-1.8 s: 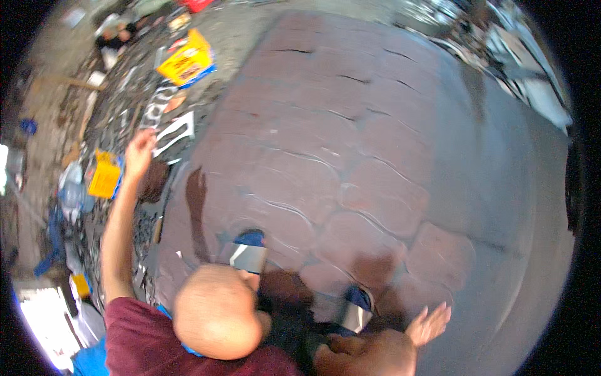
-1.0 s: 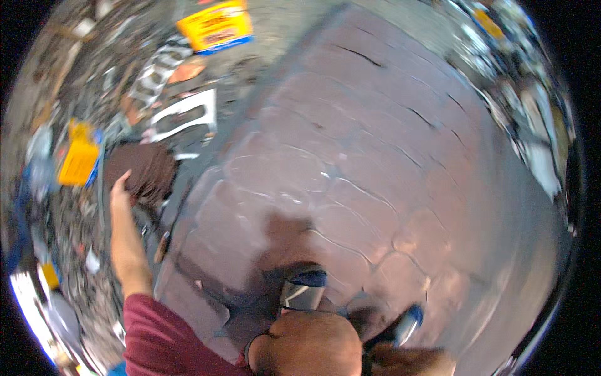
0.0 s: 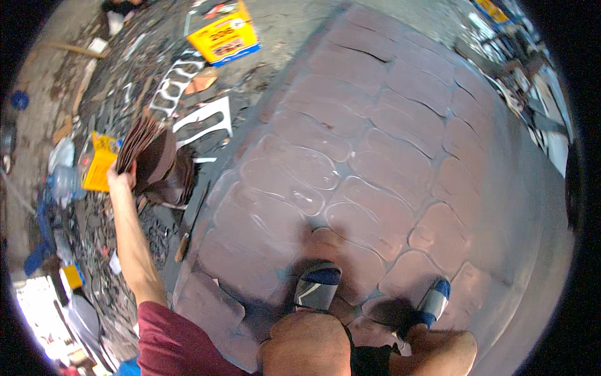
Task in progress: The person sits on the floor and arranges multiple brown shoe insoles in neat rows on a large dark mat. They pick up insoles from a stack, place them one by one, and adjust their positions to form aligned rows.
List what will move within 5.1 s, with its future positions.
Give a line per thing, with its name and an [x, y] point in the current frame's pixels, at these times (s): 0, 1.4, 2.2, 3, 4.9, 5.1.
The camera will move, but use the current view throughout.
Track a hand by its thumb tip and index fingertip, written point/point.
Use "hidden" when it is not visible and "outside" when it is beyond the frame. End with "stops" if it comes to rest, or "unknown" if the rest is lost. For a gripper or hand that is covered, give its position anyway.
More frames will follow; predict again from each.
stack of brown insoles: [146, 152] [409, 144] [437, 151] stops
brown insole piece: hidden hidden [444, 143] [491, 239] [485, 247] [485, 247]
brown insole piece: hidden hidden hidden hidden [456, 154] [504, 216]
left hand: [115, 159]/[119, 153] [390, 150]/[367, 122] [421, 146]/[429, 132] [465, 237]/[460, 228] [440, 163]/[450, 148] [498, 252]/[507, 249]
right hand: [455, 332]/[460, 327] [400, 271]/[389, 261] [465, 277]/[468, 269] [500, 247]/[505, 238] [487, 251]/[500, 241] [500, 243]/[505, 226]

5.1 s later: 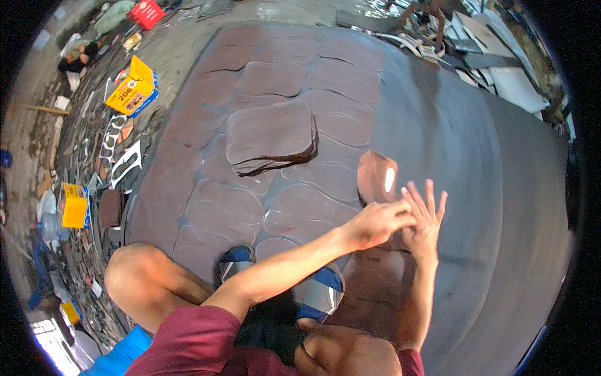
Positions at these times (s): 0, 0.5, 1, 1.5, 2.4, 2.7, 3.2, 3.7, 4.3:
brown insole piece: [377, 179] [422, 159] [406, 167] [405, 164] stops
brown insole piece: hidden hidden hidden hidden [232, 125] [248, 112] [360, 51] [411, 112] [411, 120]
left hand: [397, 228]/[413, 222] [377, 151]/[365, 143] [363, 163]/[358, 153] [361, 161]/[365, 154] [265, 138]/[255, 130] [281, 129]/[279, 117] [363, 86]/[353, 67] [370, 120]/[367, 122] [367, 125]/[362, 125]
right hand: [409, 215]/[406, 191] [448, 165]/[452, 154] [428, 177]/[433, 168] [405, 167]/[414, 150] [444, 181]/[449, 171] [378, 156]/[376, 151] [336, 155]/[332, 114] [434, 140]/[436, 134] [433, 145]/[435, 139]

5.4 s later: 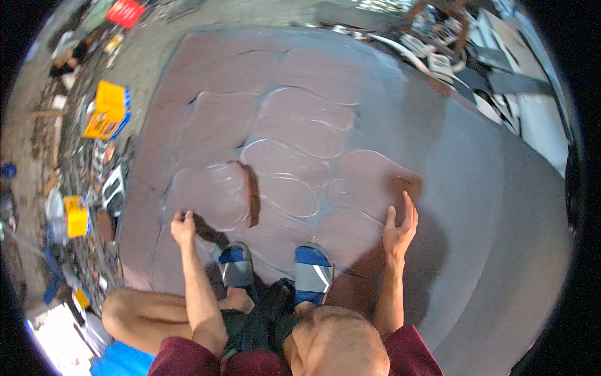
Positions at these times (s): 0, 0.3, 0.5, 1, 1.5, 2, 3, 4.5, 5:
brown insole piece: hidden hidden hidden hidden [237, 184] [408, 147] [397, 136] stops
brown insole piece: hidden hidden hidden hidden hidden hidden hidden [218, 195] [364, 252]
left hand: [188, 215]/[178, 211] [193, 203]/[181, 206] [182, 208]/[174, 204] [272, 172]/[262, 149] [243, 211]/[247, 201] [320, 122]/[344, 127] [350, 135]/[345, 129] [194, 208]/[184, 211] [354, 260]/[364, 245]
right hand: [392, 210]/[406, 194] [369, 220]/[378, 202] [371, 220]/[380, 202] [344, 218]/[337, 191] [318, 228]/[318, 194] [432, 171]/[437, 163] [420, 156]/[425, 149] [357, 219]/[364, 202] [377, 260]/[369, 244]

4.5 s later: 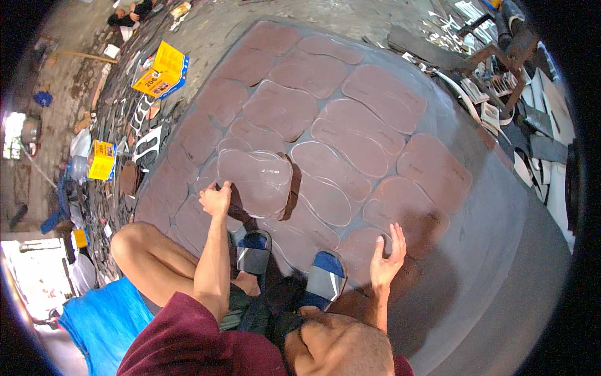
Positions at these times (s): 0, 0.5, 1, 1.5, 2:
brown insole piece: [254, 180] [381, 271] [445, 147] [452, 132] [452, 135]
left hand: [227, 186]/[216, 186] [372, 276]/[384, 264] [416, 135]/[417, 129] [418, 120]/[414, 113] [428, 139]/[424, 115]
right hand: [381, 239]/[392, 226] [389, 282]/[387, 266] [461, 177]/[470, 163] [468, 159]/[476, 152] [469, 160]/[482, 154]

